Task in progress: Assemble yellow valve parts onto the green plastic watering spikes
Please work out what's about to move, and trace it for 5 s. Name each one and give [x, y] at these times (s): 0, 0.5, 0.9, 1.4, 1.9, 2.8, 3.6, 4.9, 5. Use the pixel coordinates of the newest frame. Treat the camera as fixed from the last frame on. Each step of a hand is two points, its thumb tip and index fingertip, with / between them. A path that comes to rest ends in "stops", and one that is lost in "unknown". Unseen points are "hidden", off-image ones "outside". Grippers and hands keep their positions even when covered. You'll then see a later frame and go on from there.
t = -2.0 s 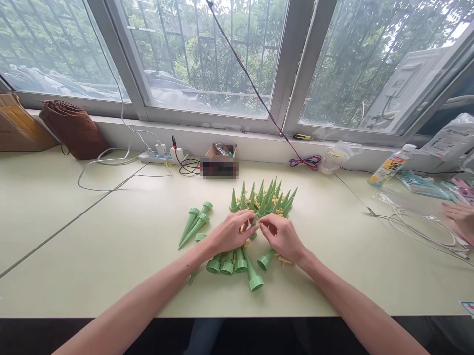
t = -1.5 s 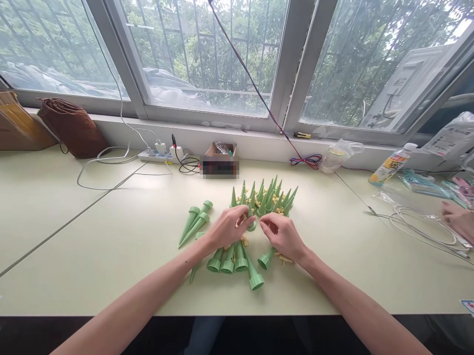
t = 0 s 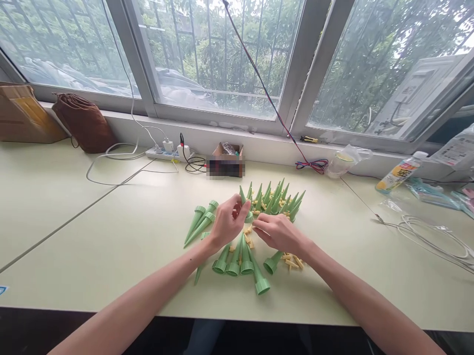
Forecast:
green plastic watering spike: [245, 206] [247, 208] [247, 207] [245, 204] [250, 212] [257, 214] [253, 214] stops
small yellow valve: hidden hidden hidden hidden hidden hidden [270, 231] [261, 222] [261, 222]
left hand: [250, 202]/[243, 211] [253, 206]/[247, 213] [251, 204]/[246, 212] [251, 201]/[246, 209] [254, 210]/[249, 216] [259, 218]/[253, 224] [257, 212]/[253, 218] [257, 213]/[249, 221] [257, 214]/[249, 221]
right hand: [256, 225]/[257, 231] [258, 229]/[255, 236] [258, 229]/[261, 235] [256, 230]/[259, 236] [257, 228]/[257, 233] [292, 230]/[289, 239] [276, 232]/[276, 236] [268, 227]/[258, 222] [267, 227]/[257, 222]

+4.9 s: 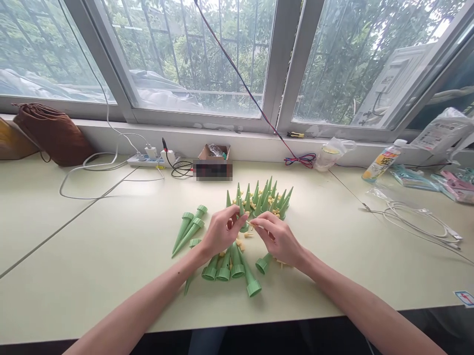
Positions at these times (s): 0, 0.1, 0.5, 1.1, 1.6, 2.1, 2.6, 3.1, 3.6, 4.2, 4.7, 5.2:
left hand: [247, 216]/[240, 224] [246, 216]/[240, 224] [247, 217]/[243, 223] [249, 221]/[248, 222] stops

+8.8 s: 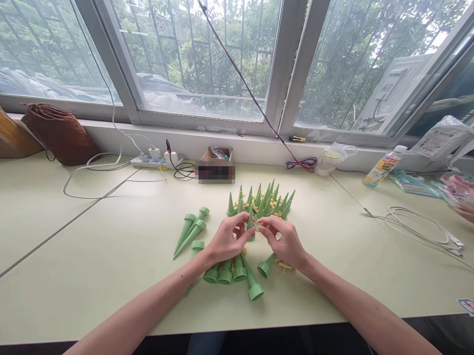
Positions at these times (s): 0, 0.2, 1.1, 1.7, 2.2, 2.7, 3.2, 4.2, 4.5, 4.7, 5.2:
left hand: [255, 228]/[254, 230] [255, 233]/[255, 230] [256, 224]/[255, 223] [256, 225]/[252, 226] [255, 226]/[254, 226] [255, 221]/[254, 220] [254, 220]/[254, 222] [256, 222]/[256, 223] [256, 224]/[255, 223] [257, 229]/[256, 230] [257, 228]/[256, 229]
right hand: [261, 228]/[257, 225] [263, 226]/[259, 225] [260, 229]/[255, 226] [259, 230]/[255, 228] [260, 229]/[261, 238] [258, 233]/[254, 224] [259, 232]/[252, 227] [261, 233]/[256, 229] [259, 234]/[258, 231] [262, 232]/[262, 236] [261, 228]/[259, 230]

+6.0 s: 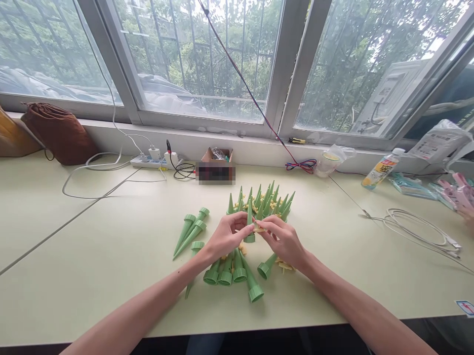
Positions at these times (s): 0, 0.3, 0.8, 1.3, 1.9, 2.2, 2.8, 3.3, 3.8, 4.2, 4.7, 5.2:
green plastic watering spike: [250, 226] [250, 226] [252, 229] [259, 230] [251, 231] [248, 228] [248, 229] [251, 228] [251, 230] [253, 231] [248, 226] [249, 229]
small yellow valve: [259, 229] [259, 229] [260, 231] [262, 238] [258, 235] [256, 235] [257, 233] stops
left hand: [257, 224]/[255, 228] [256, 226]/[253, 230] [256, 232]/[256, 229] [257, 238]/[262, 235] [253, 235]/[256, 232] [253, 227]/[254, 226] [252, 229]/[252, 228] [253, 232]/[255, 226] [252, 235]/[256, 230] [252, 237]/[258, 231] [253, 227]/[254, 224] [254, 229]/[255, 230]
right hand: [261, 231]/[254, 226] [261, 231]/[255, 230] [262, 232]/[257, 232] [265, 237]/[260, 241] [260, 237]/[256, 238] [259, 241]/[255, 233] [260, 237]/[255, 233] [262, 236]/[258, 232] [263, 234]/[258, 235] [264, 231]/[261, 241] [261, 234]/[255, 224] [261, 232]/[253, 227]

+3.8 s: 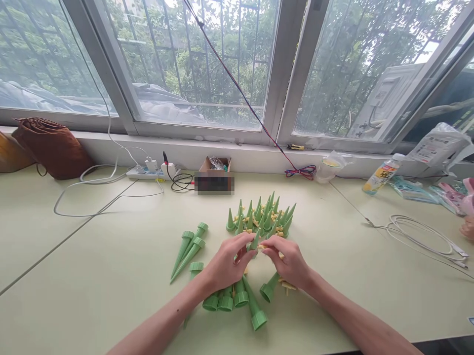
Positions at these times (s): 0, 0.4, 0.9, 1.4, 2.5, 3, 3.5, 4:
left hand: [254, 251]/[259, 244] [255, 252]/[261, 246] [255, 244]/[256, 238] [256, 244]/[257, 244] [256, 245]/[255, 246] [256, 247]/[257, 238] [255, 249]/[263, 241] [256, 247]/[268, 242]
right hand: [265, 249]/[261, 250] [266, 246]/[264, 256] [263, 249]/[257, 239] [264, 247]/[255, 242] [263, 248]/[255, 244] [264, 247]/[256, 243] [265, 246]/[258, 248] [267, 246]/[262, 252]

